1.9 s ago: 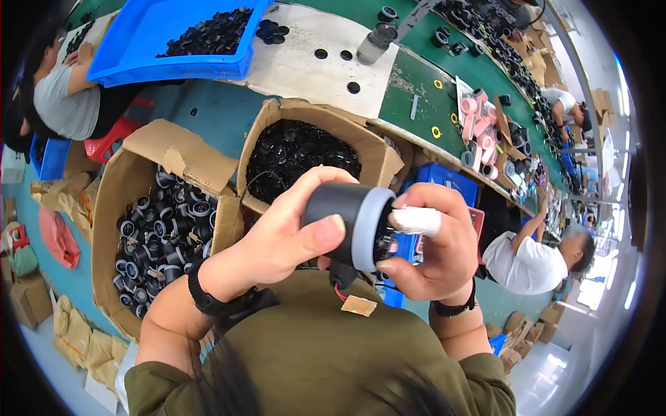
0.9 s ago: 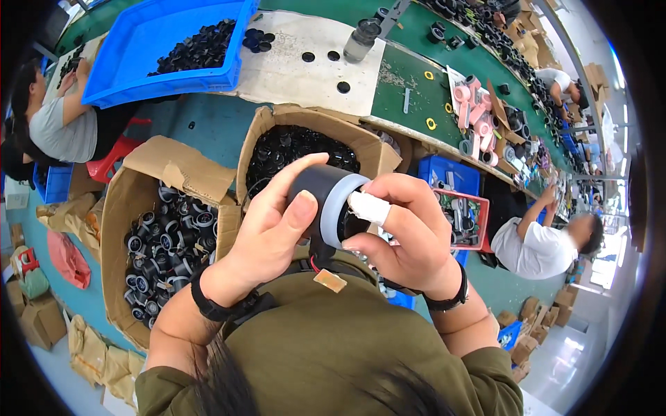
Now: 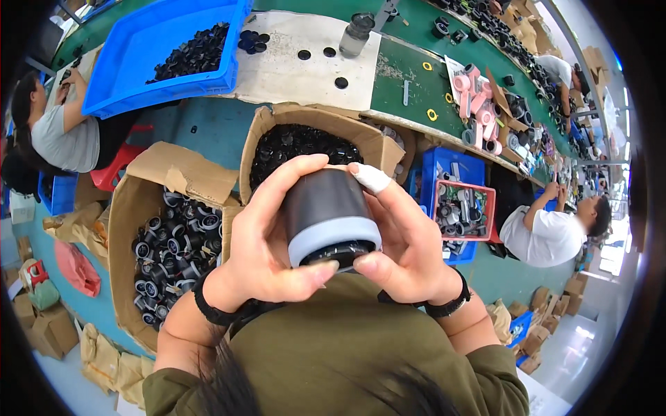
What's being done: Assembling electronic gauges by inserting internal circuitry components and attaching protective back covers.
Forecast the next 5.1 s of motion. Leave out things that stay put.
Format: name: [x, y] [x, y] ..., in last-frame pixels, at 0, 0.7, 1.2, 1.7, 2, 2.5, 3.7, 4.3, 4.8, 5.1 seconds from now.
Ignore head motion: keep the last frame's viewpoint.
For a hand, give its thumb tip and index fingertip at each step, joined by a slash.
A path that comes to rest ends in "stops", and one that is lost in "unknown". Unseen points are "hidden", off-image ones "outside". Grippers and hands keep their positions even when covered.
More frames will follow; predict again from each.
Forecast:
black cylindrical gauge housing with gray rim: [331, 216] [327, 172] [314, 91] hidden hidden hidden hidden hidden hidden hidden
round black cover: [338, 255] [327, 166] [316, 84] hidden hidden hidden hidden hidden hidden hidden
black cylindrical gauge housing with gray rim: hidden hidden hidden hidden hidden hidden [156, 223] [307, 184] [364, 172] [366, 162]
round black cover: hidden hidden hidden hidden hidden hidden [285, 162] [348, 176] [431, 188] [480, 173]
left hand: [329, 269]/[323, 154] [310, 156]/[332, 143] [311, 80]/[319, 85] [300, 14]/[293, 17] [278, 107]/[280, 112] [188, 169]/[191, 168] [141, 220]/[158, 205] [268, 146]/[318, 149] [337, 128]/[365, 137] [339, 153]/[371, 150]
right hand: [355, 260]/[357, 165] [377, 154]/[333, 151] [364, 139]/[354, 136] [343, 190]/[341, 194] [341, 160]/[342, 159] [333, 156]/[334, 159] [284, 169]/[286, 151] [347, 197]/[343, 156] [412, 229]/[439, 171] [482, 210]/[491, 152]

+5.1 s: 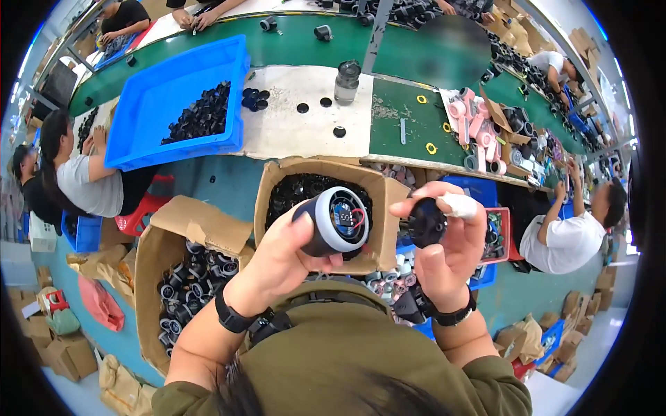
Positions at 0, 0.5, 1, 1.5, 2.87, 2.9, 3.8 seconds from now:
black cylindrical gauge housing with gray rim: [333, 222] [321, 242] [320, 250] [325, 246] [322, 240] stops
round black cover: [426, 222] [363, 301] [348, 303] [359, 290] [363, 251] [363, 252] [353, 253]
left hand: [302, 221]/[343, 207] [270, 201]/[328, 216] [288, 201]/[328, 214] [332, 291]/[322, 207] [326, 263]/[316, 206] stops
right hand: [427, 256]/[439, 199] [350, 315]/[351, 320] [347, 299]/[330, 320] [340, 318]/[339, 288] [353, 286]/[368, 232] [353, 287]/[367, 233] [340, 290]/[354, 236]

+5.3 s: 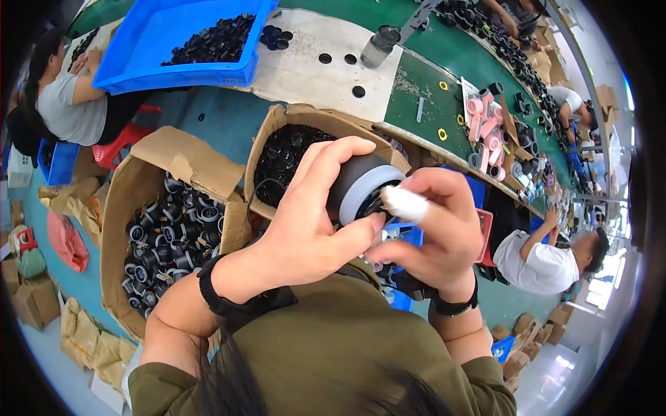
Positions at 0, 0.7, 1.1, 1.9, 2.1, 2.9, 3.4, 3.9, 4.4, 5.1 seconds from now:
black cylindrical gauge housing with gray rim: [364, 191] [367, 163] [358, 108] hidden hidden hidden hidden hidden hidden hidden
round black cover: [377, 207] [369, 172] [360, 104] hidden hidden hidden hidden hidden hidden hidden
black cylindrical gauge housing with gray rim: hidden hidden hidden hidden hidden hidden [179, 207] [329, 179] [363, 183] [368, 210]
round black cover: hidden hidden hidden hidden hidden hidden [289, 175] [396, 130] [450, 154] [436, 227]
left hand: [372, 223]/[365, 152] [370, 190]/[372, 136] [358, 110]/[354, 95] [292, 105]/[289, 107] [244, 155]/[242, 154] [184, 206]/[167, 213] [186, 214]/[178, 194] [346, 228]/[311, 138] [339, 188]/[359, 147] [336, 235]/[360, 147]
right hand: [367, 254]/[386, 196] [379, 164]/[375, 136] [383, 139]/[379, 131] [349, 177]/[350, 179] [351, 168]/[358, 164] [337, 175]/[341, 172] [286, 186]/[282, 166] [430, 141]/[403, 102] [457, 194]/[468, 127] [406, 274]/[437, 205]

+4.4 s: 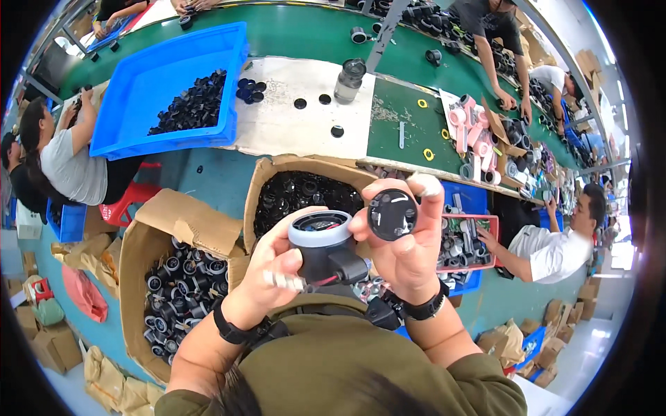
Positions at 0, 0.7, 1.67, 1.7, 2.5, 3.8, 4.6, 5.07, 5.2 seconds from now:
black cylindrical gauge housing with gray rim: [325, 245] [321, 276] [312, 294] [312, 294] [314, 278] [298, 266] [304, 269] [295, 268] [296, 267]
round black cover: [392, 214] [379, 288] [356, 304] [356, 304] [358, 289] [333, 296] [329, 294] [314, 285] [314, 284]
left hand: [297, 259]/[322, 208] [290, 304]/[314, 217] [293, 328]/[312, 233] [296, 330]/[315, 233] [318, 311]/[323, 239] [290, 291]/[268, 224] [297, 294]/[270, 225] [296, 313]/[280, 217] [307, 306]/[278, 218]
right hand: [401, 253]/[412, 179] [360, 327]/[374, 272] [359, 313]/[349, 316] [359, 313]/[347, 317] [343, 310]/[336, 297] [324, 317]/[337, 273] [321, 313]/[335, 276] [315, 297]/[320, 266] [318, 294]/[316, 266]

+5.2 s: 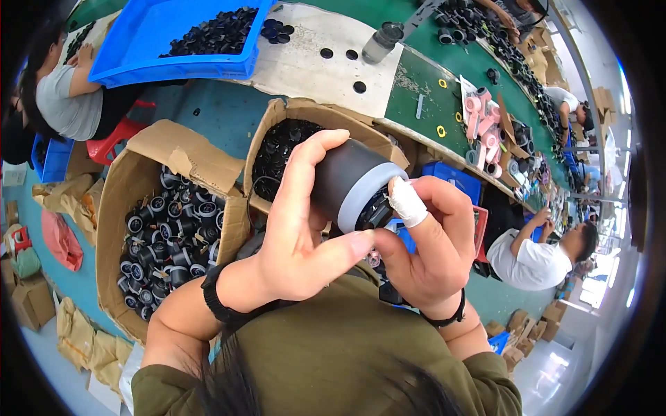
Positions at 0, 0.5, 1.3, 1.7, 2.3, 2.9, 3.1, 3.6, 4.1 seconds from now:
black cylindrical gauge housing with gray rim: [359, 187] [366, 178] [364, 120] [349, 136] hidden hidden hidden hidden hidden
round black cover: [377, 211] [383, 204] [365, 120] [349, 137] hidden hidden hidden hidden hidden
left hand: [365, 238]/[344, 129] [373, 222]/[355, 126] [360, 106]/[354, 97] [357, 135]/[348, 124] outside [105, 147]/[115, 136] [164, 216]/[167, 218] [200, 228]/[187, 222] [149, 207]/[154, 192]
right hand: [372, 227]/[393, 185] [379, 237]/[413, 149] [380, 116]/[366, 107] [371, 133]/[353, 134] [352, 174]/[356, 170] [354, 182]/[361, 178] [357, 182]/[362, 179] [363, 179]/[365, 172] [328, 172]/[321, 167]

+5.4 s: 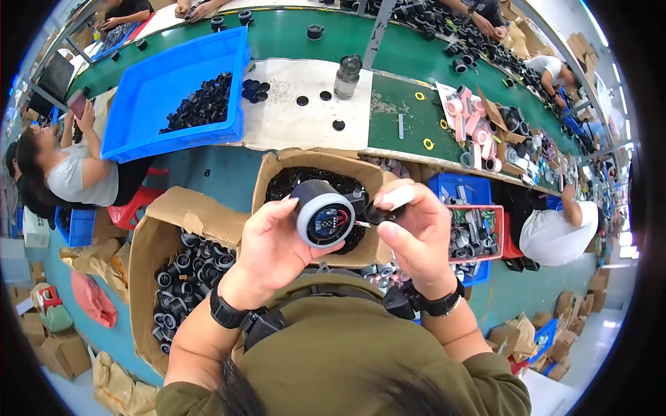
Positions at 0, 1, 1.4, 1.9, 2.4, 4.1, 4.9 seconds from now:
black cylindrical gauge housing with gray rim: [322, 214] [331, 241] [320, 228] [325, 233] [323, 237] [319, 227] [315, 223]
round black cover: [383, 212] [392, 227] [387, 255] [360, 296] [347, 301] [348, 244] [337, 237]
left hand: [286, 188]/[327, 188] [283, 188]/[337, 201] [277, 191]/[327, 199] [279, 195]/[321, 196] [322, 265]/[323, 194] [316, 253]/[292, 183] [318, 264]/[304, 180]
right hand: [378, 231]/[388, 208] [389, 254]/[387, 209] [383, 290]/[393, 236] [352, 302]/[352, 271] [343, 305]/[343, 278] [338, 274]/[354, 221] [332, 256]/[341, 220]

